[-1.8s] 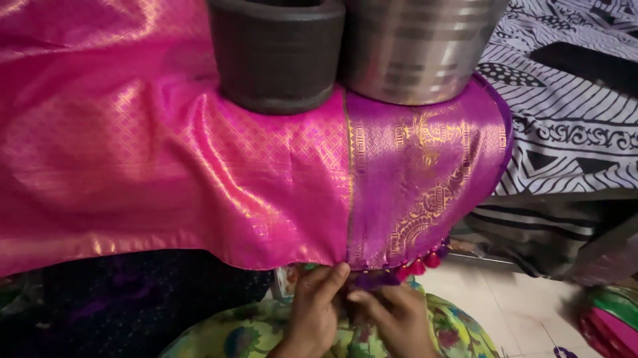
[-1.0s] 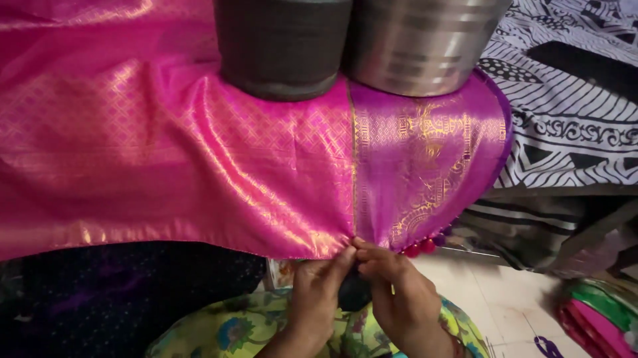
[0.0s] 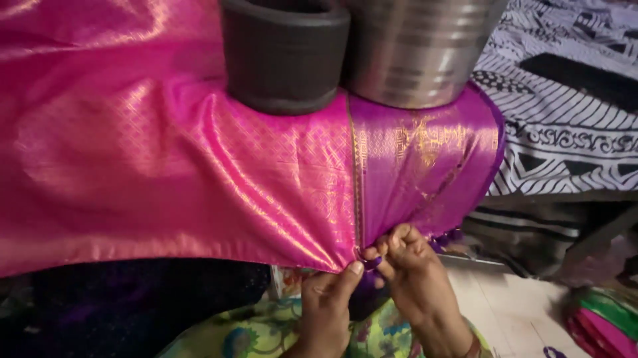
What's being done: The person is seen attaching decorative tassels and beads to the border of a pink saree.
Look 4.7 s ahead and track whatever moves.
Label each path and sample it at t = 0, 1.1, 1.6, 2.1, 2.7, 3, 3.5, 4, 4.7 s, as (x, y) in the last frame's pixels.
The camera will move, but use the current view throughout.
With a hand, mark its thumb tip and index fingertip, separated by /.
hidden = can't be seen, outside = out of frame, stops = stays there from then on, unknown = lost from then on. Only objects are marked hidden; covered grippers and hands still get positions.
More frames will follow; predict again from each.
purple silk thread bundle: (370, 266) (462, 196) (444, 289) (354, 328) (307, 344) (348, 276) (350, 271) (350, 277) (339, 277)
left hand: (358, 267)/(371, 260) (347, 241)/(358, 238) (348, 267)/(353, 260) (337, 266)/(347, 267) (324, 273)/(322, 255) (344, 245)/(342, 242) (347, 245)/(343, 248) (330, 262)/(334, 256) (334, 274)/(340, 267)
right hand: (394, 239)/(394, 241) (593, 239)/(601, 245) unknown

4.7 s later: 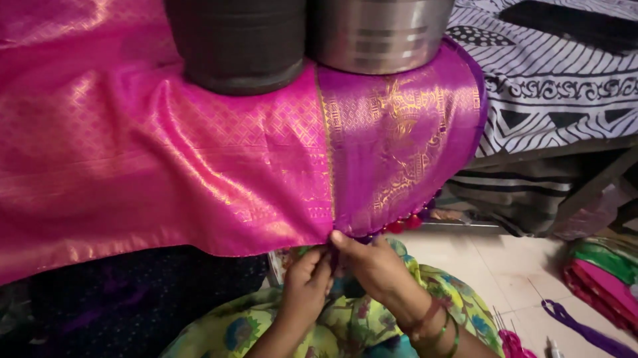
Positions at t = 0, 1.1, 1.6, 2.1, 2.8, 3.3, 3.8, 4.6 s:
purple silk thread bundle: (334, 259) (296, 319) (298, 322) (301, 320) (291, 324) (332, 250) (352, 240) (326, 279)
teal plastic comb: hidden (380, 348) (407, 245) (398, 248) (396, 241) (391, 261) (396, 264) (411, 297)
left hand: (329, 256)/(336, 248) (335, 220)/(338, 215) (339, 226)/(342, 236) (336, 228)/(335, 240) (338, 226)/(339, 236) (335, 227)/(340, 239) (337, 227)/(338, 235) (331, 228)/(335, 237)
right hand: (345, 233)/(336, 235) (430, 356)/(406, 325) (419, 267)/(386, 246) (409, 266)/(381, 249) (403, 251)/(375, 246) (405, 264)/(379, 253) (410, 259)/(380, 256) (423, 295)/(416, 288)

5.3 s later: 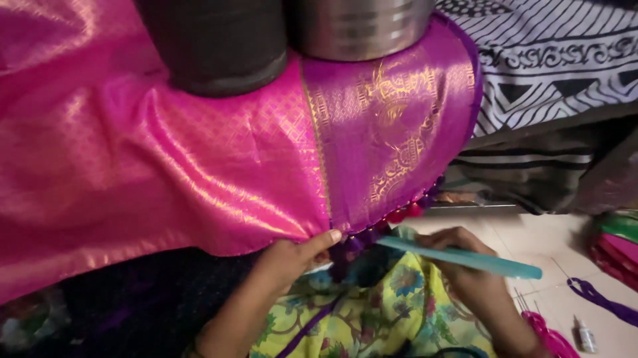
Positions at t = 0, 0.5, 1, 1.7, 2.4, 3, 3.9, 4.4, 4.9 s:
purple silk thread bundle: (339, 266) (334, 248) (325, 304) (335, 271) (333, 243) (336, 255) (343, 252) (340, 257) hidden
teal plastic comb: (459, 258) (358, 342) stops
left hand: (335, 235)/(335, 236) (336, 255)/(345, 257) (340, 239)/(345, 238) (340, 243)/(346, 239) (334, 252)/(338, 254) (336, 240)/(343, 243) (337, 236)/(342, 231) (337, 236)/(343, 233) (342, 242)/(351, 245)
right hand: (429, 256)/(427, 251) (363, 245)/(351, 233) (346, 256)/(345, 258) (343, 254)/(342, 255) (352, 246)/(346, 255) (343, 249)/(334, 256) (391, 121)/(389, 112) (432, 96)/(434, 100) (356, 284)/(350, 276)

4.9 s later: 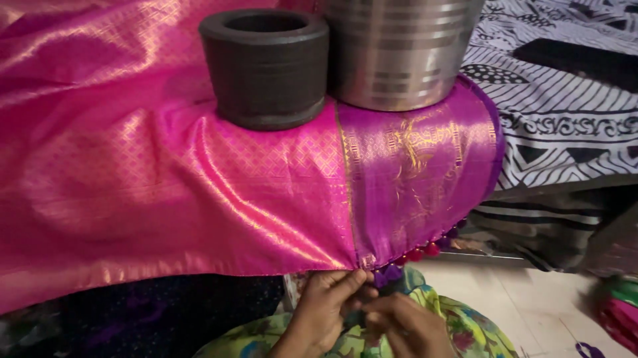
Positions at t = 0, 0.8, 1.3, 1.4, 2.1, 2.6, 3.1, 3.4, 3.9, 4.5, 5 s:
thin gold thread: hidden hidden hidden hidden (369, 316) (385, 298) hidden hidden hidden hidden hidden
left hand: (359, 273)/(368, 277) (347, 265)/(355, 270) (360, 272)/(370, 280) (357, 276)/(368, 278) (350, 267)/(361, 275) (354, 268)/(365, 275) (360, 278)/(364, 282) (345, 275)/(348, 272) (355, 278)/(359, 273) (343, 279)/(342, 276) (349, 272)/(353, 271)
right hand: (371, 318)/(366, 309) (547, 320)/(537, 318) (373, 327)/(351, 294) (366, 326)/(341, 291) (398, 339)/(386, 301) (411, 319)/(398, 306) (354, 288)/(331, 278) (342, 273)/(333, 262) (361, 283)/(354, 269) (339, 282)/(320, 269) (363, 279)/(359, 267)

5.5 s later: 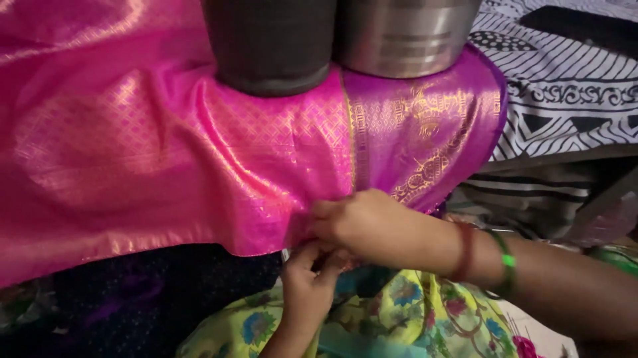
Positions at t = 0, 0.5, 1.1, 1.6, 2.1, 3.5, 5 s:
purple silk thread bundle: hidden hidden (343, 251) (349, 252) hidden (359, 245) (363, 245)
left hand: (344, 252)/(340, 251) (343, 238)/(344, 235) (332, 238)/(338, 243) (343, 250)/(341, 248) (353, 256)/(356, 248) (367, 264)/(366, 255) (353, 244)/(350, 243)
right hand: (337, 251)/(323, 240) (360, 230)/(359, 231) (357, 240)/(353, 242) (359, 241)/(356, 238) (385, 259)/(369, 244) (375, 247)/(375, 240) (393, 248)/(379, 236)

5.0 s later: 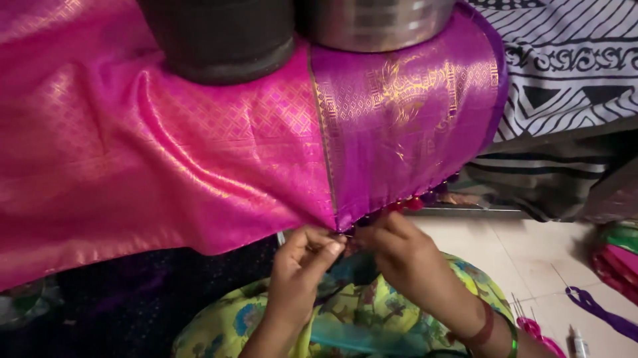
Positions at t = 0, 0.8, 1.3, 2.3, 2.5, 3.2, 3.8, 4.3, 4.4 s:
purple silk thread bundle: (344, 245) hidden hidden (345, 246) (349, 244) hidden hidden (311, 255) (318, 250)
thin gold thread: (346, 237) (341, 241) (337, 244) (346, 238) (342, 237) (330, 233) (320, 230) hidden hidden
black-handled scissors: hidden hidden hidden hidden hidden hidden (416, 277) (436, 260) (441, 254)
left hand: (333, 244)/(330, 244) (320, 258)/(318, 249) (337, 255)/(333, 251) (331, 249)/(328, 249) (342, 251)/(340, 248) (318, 228)/(314, 230) (311, 239)/(308, 241) (316, 216)/(316, 203) (325, 215)/(330, 211)
right hand: (375, 248)/(360, 236) (350, 270)/(329, 242) (361, 258)/(348, 244) (366, 251)/(364, 248) (365, 280)/(353, 269) outside (456, 326)/(448, 304) (463, 307)/(459, 285) (469, 303)/(468, 275)

